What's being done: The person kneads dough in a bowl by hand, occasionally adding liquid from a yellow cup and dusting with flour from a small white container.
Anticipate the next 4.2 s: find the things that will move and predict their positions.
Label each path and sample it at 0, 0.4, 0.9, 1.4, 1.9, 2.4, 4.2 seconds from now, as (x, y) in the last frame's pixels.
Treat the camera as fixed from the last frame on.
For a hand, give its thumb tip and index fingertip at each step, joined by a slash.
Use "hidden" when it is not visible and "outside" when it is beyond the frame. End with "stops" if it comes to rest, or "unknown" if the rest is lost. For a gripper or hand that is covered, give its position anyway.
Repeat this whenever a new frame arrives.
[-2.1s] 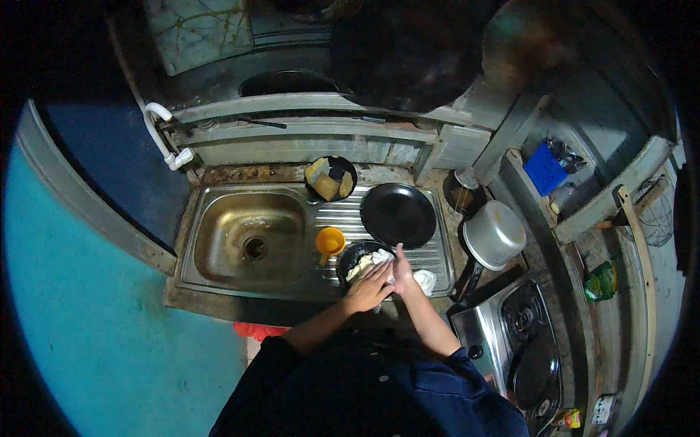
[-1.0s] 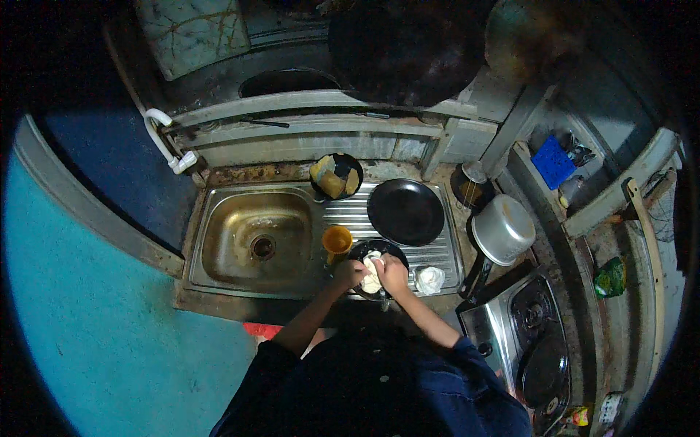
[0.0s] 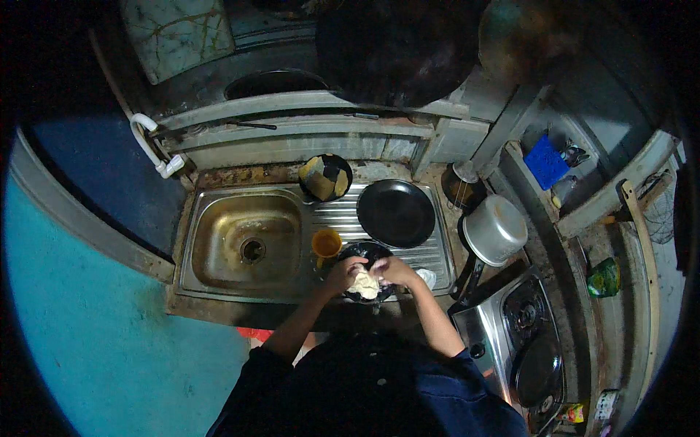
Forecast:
left hand: (359, 270)/(364, 261) (318, 266)/(317, 263) (327, 252)/(330, 260) (345, 275)/(335, 266) (346, 278)/(338, 267) (344, 273)/(340, 269) (342, 273)/(335, 260)
right hand: (373, 274)/(372, 273) (344, 282)/(354, 266) (372, 281)/(376, 270) (384, 282)/(387, 282) (372, 259)/(374, 261) (369, 265)/(387, 263) (356, 288)/(360, 271)

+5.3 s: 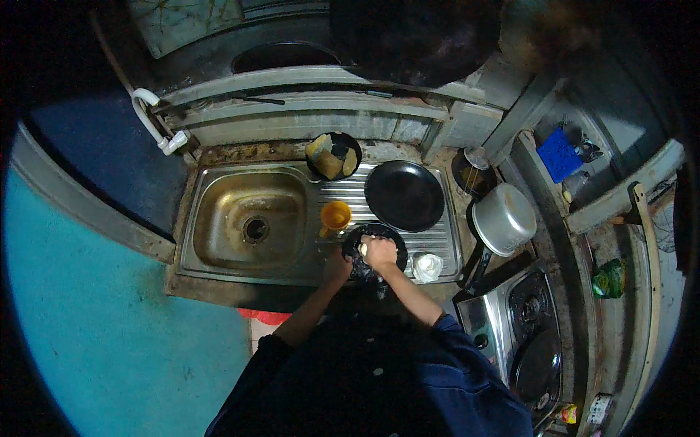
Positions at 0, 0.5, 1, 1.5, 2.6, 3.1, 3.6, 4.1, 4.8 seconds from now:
pale dough lump: (367, 250) (370, 261) (373, 260) (374, 262) (357, 251) (377, 239) (361, 261) (373, 258) (374, 252)
left hand: (347, 258)/(339, 244) (348, 256)/(340, 243) (347, 257)/(340, 245) (348, 256)/(338, 246) (346, 253)/(341, 253) (345, 254)/(341, 252) (347, 255)/(341, 243) (378, 269)/(377, 240) (375, 235)/(375, 235)
right hand: (364, 253)/(366, 242) (373, 270)/(377, 269) (362, 262)/(375, 250) (365, 235)/(375, 246) (355, 259)/(356, 236) (384, 245)/(383, 229) (361, 254)/(375, 235) (437, 248)/(438, 246) (424, 260)/(426, 260)

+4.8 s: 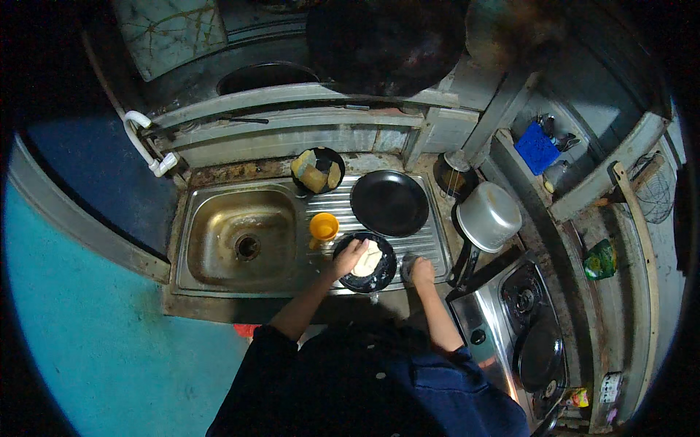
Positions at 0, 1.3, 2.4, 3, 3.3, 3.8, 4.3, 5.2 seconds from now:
left hand: (366, 243)/(366, 243) (375, 235)/(373, 232) (391, 282)/(384, 255) (363, 274)/(357, 250) (353, 255)/(353, 246) (345, 250)/(344, 250) (366, 248)/(358, 237) (360, 241)/(345, 254)
right hand: (416, 265)/(418, 265) (388, 240)/(367, 234) (403, 223)/(380, 225) (363, 282)/(367, 265) (365, 268)/(376, 241) (351, 254)/(364, 242) (407, 258)/(411, 255) (415, 264)/(418, 261)

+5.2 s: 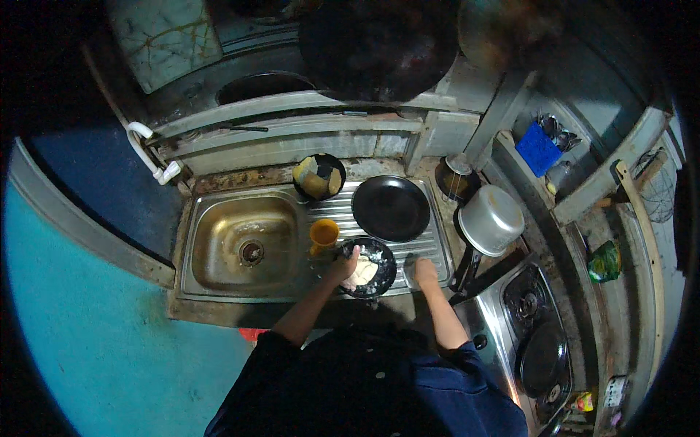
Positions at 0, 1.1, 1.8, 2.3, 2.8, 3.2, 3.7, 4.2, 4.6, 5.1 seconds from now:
pale dough lump: (362, 271) (359, 260) (359, 263) (356, 263) (358, 268) (370, 276) (376, 277) (370, 274) (369, 275) (362, 275)
left hand: (358, 247)/(344, 260) (364, 272)/(355, 250) (362, 253)/(350, 248) (355, 261)/(353, 247) (352, 261)/(352, 245) (367, 280)/(367, 254) (370, 276)/(374, 261) (348, 250)/(349, 249) (355, 256)/(355, 255) (349, 256)/(350, 255)
right hand: (416, 268)/(418, 264) (371, 250)/(372, 239) (369, 269)/(376, 255) (349, 274)/(363, 255) (354, 292)/(360, 254) (417, 261)/(427, 256) (415, 270)/(418, 270) (379, 264)/(382, 260) (373, 259)/(383, 255) (355, 265)/(364, 256)

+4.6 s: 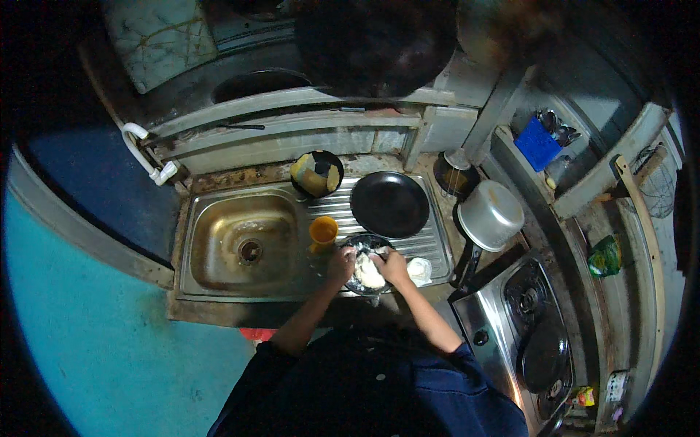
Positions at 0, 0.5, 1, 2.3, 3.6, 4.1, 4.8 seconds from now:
pale dough lump: (369, 272) (362, 273) (364, 274) (368, 276) (358, 283) stops
left hand: (354, 253)/(354, 252) (348, 253)/(349, 252) (345, 242)/(353, 251) (372, 274)/(358, 246) (361, 231)/(354, 248) (339, 223)/(374, 225) (392, 288)/(381, 257)
right hand: (372, 256)/(382, 251) (354, 262)/(363, 253) (363, 272)/(364, 262) (414, 259)/(423, 253) (385, 256)/(384, 252) (347, 262)/(349, 247) (393, 230)/(361, 237)

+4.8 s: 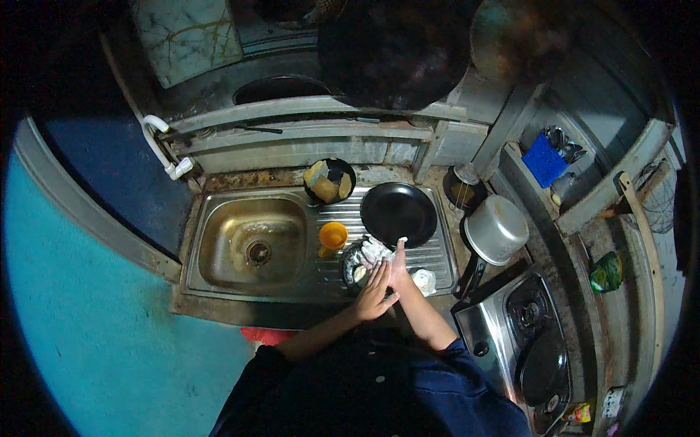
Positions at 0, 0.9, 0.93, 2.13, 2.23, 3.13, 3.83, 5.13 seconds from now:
pale dough lump: (360, 274) (360, 274) (360, 274) (375, 278) (366, 278) (365, 251) (370, 262) (379, 281)
left hand: (398, 295)/(389, 264) (386, 288)/(379, 257) (384, 285)/(376, 255) (378, 275)/(363, 260) (373, 264)/(363, 254) (347, 243)/(353, 248) (370, 284)/(362, 272) (388, 288)/(375, 260)
right hand: (402, 239)/(371, 244) (401, 238)/(373, 242) (401, 238)/(375, 242) (378, 260)/(382, 259) (377, 268)/(385, 260) (385, 265)/(392, 250) (377, 290)/(387, 269) (418, 279)/(419, 280)

